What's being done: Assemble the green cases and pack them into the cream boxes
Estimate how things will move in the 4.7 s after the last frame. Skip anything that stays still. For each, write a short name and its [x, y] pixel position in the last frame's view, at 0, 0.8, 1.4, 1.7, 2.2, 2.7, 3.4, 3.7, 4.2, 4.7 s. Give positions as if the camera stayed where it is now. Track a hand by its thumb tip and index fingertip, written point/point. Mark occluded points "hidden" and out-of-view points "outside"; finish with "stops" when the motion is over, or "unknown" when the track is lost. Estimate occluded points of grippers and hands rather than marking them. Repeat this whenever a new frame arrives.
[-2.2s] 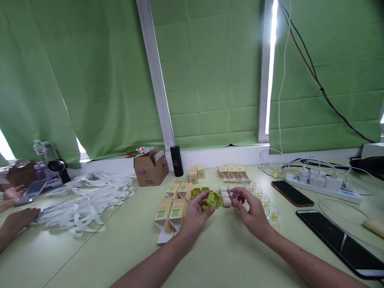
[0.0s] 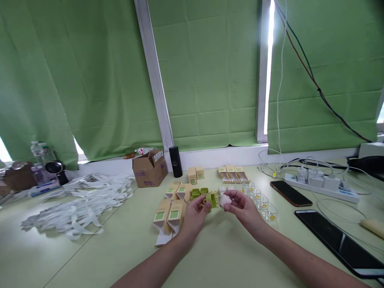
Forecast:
white cube insert: [225, 202] [222, 205] [222, 206] [222, 207] [222, 207] [222, 207] [220, 209] stops
left hand: [212, 201]/[211, 194] [218, 207]/[212, 198] [219, 210]/[213, 200] [220, 210]/[214, 200] [221, 212]/[215, 203] [219, 216]/[216, 198] [219, 209]/[218, 197] [220, 210]/[218, 197] [219, 210]/[217, 196] [222, 208]/[217, 197]
right hand: [224, 205]/[224, 195] [221, 205]/[217, 202] [220, 206]/[217, 205] [219, 206]/[216, 207] [220, 205]/[217, 201] [220, 206]/[219, 203] [223, 212]/[217, 201] [224, 212]/[215, 203] stops

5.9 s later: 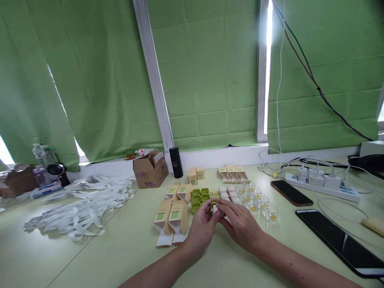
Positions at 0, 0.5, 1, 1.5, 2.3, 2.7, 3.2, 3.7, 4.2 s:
green lid with loop: [213, 206] [215, 204] [215, 205] [218, 207] [208, 199] [204, 197] stops
white cube insert: [215, 210] [216, 208] [219, 201] [217, 201] [214, 200] [211, 197] stops
clear plastic case body: [272, 214] [272, 214] [272, 214] [272, 214] [272, 214] [272, 214] [261, 213] [221, 217] [221, 213]
left hand: [222, 209]/[220, 200] [220, 208]/[219, 200] [210, 201]/[214, 196] [211, 212]/[219, 200] [213, 200]/[211, 197] [208, 197]/[209, 198] stops
right hand: [220, 214]/[215, 206] [219, 216]/[215, 200] [222, 210]/[220, 199] [223, 202]/[222, 203] [227, 202]/[225, 209] [265, 198]/[259, 201] [267, 212]/[263, 218] [230, 221]/[220, 212] [224, 221]/[221, 208]

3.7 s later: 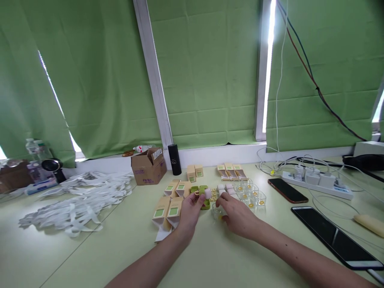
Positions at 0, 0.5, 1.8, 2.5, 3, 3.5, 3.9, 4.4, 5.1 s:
green lid with loop: [202, 194] [202, 194] [205, 196] [208, 198] [210, 201] [212, 202] [212, 202] [214, 202] [219, 196]
white cube insert: [208, 194] [207, 193] [211, 196] [213, 200] [216, 203] [217, 203] stops
clear plastic case body: [220, 214] [219, 210] [221, 202] stops
left hand: [207, 193]/[207, 193] [206, 192]/[206, 194] [206, 193]/[208, 201] [209, 195]/[208, 203] [211, 196]/[208, 204] [213, 198]/[209, 204] [214, 199]/[210, 204] [211, 197]/[210, 198] [215, 205]/[211, 198]
right hand: [228, 218]/[219, 209] [222, 218]/[220, 205] [222, 198]/[217, 202] [220, 202]/[215, 200] [219, 203]/[215, 200] [219, 204]/[215, 199] [219, 205]/[215, 200] [220, 204]/[218, 198] [227, 195]/[223, 190]

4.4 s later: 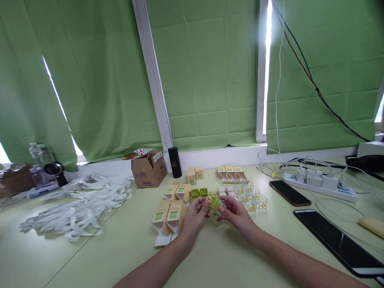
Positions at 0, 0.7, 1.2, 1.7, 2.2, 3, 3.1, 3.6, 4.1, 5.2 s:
green lid with loop: [214, 205] [219, 199] [217, 202] [215, 202] [215, 202] [216, 210] [217, 211] [217, 210] [219, 216] [218, 217]
clear plastic case body: [219, 210] [219, 207] [217, 209] [216, 209] [216, 210] [220, 208] [221, 208] [220, 217] [220, 225] [218, 227]
left hand: [210, 200]/[210, 201] [215, 209]/[211, 201] [217, 208]/[212, 199] [215, 206]/[211, 199] [217, 209]/[211, 198] [215, 217]/[214, 201] [213, 215]/[214, 203] [214, 218]/[216, 201] [219, 227]/[218, 215] [205, 206]/[208, 204]
right hand: [220, 207]/[218, 201] [227, 198]/[223, 193] [220, 205]/[219, 197] [219, 208]/[216, 196] [218, 209]/[217, 194] [224, 215]/[217, 200] [226, 215]/[220, 198] [220, 217]/[218, 201] [224, 226]/[220, 214] [220, 183]/[220, 177]

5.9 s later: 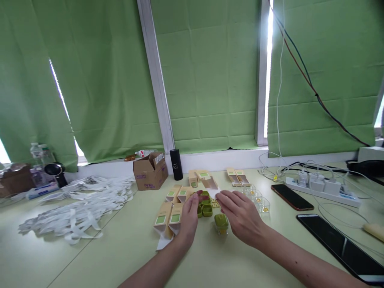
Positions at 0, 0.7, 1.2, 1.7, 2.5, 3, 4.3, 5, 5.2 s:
cream box with green label: [207, 182] [203, 190] [222, 202] [219, 213] [222, 212] [217, 202] [217, 203] [220, 202] [220, 201]
left hand: [198, 194]/[203, 193] [199, 196]/[195, 185] [215, 216]/[210, 196] [212, 216]/[212, 211] [217, 219]/[212, 200] [212, 205]/[204, 194] [216, 209]/[213, 201] [216, 214]/[216, 198] [224, 234]/[216, 194]
right hand: [224, 207]/[215, 205] [229, 224]/[221, 216] [227, 214]/[226, 193] [233, 217]/[225, 210] [229, 220]/[226, 199] [228, 214]/[222, 198] [225, 213]/[220, 198] [226, 206]/[221, 196] [227, 204]/[223, 194]

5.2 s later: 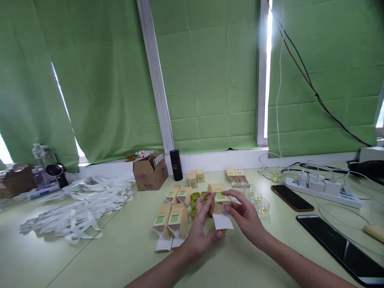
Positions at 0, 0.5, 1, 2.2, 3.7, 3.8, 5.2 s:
cream box with green label: [218, 202] [217, 202] [214, 200] [215, 199] [213, 189] [214, 187] [204, 203]
left hand: [222, 235]/[215, 195] [217, 218]/[212, 198] [213, 213]/[209, 200] [216, 212]/[210, 201] [214, 212]/[210, 193] [213, 210]/[209, 192] [205, 206]/[194, 192]
right hand: [226, 205]/[222, 195] [225, 209]/[220, 197] [225, 212]/[217, 201] [223, 212]/[217, 200] [225, 211]/[223, 189] [225, 213]/[224, 189] [229, 228]/[220, 212]

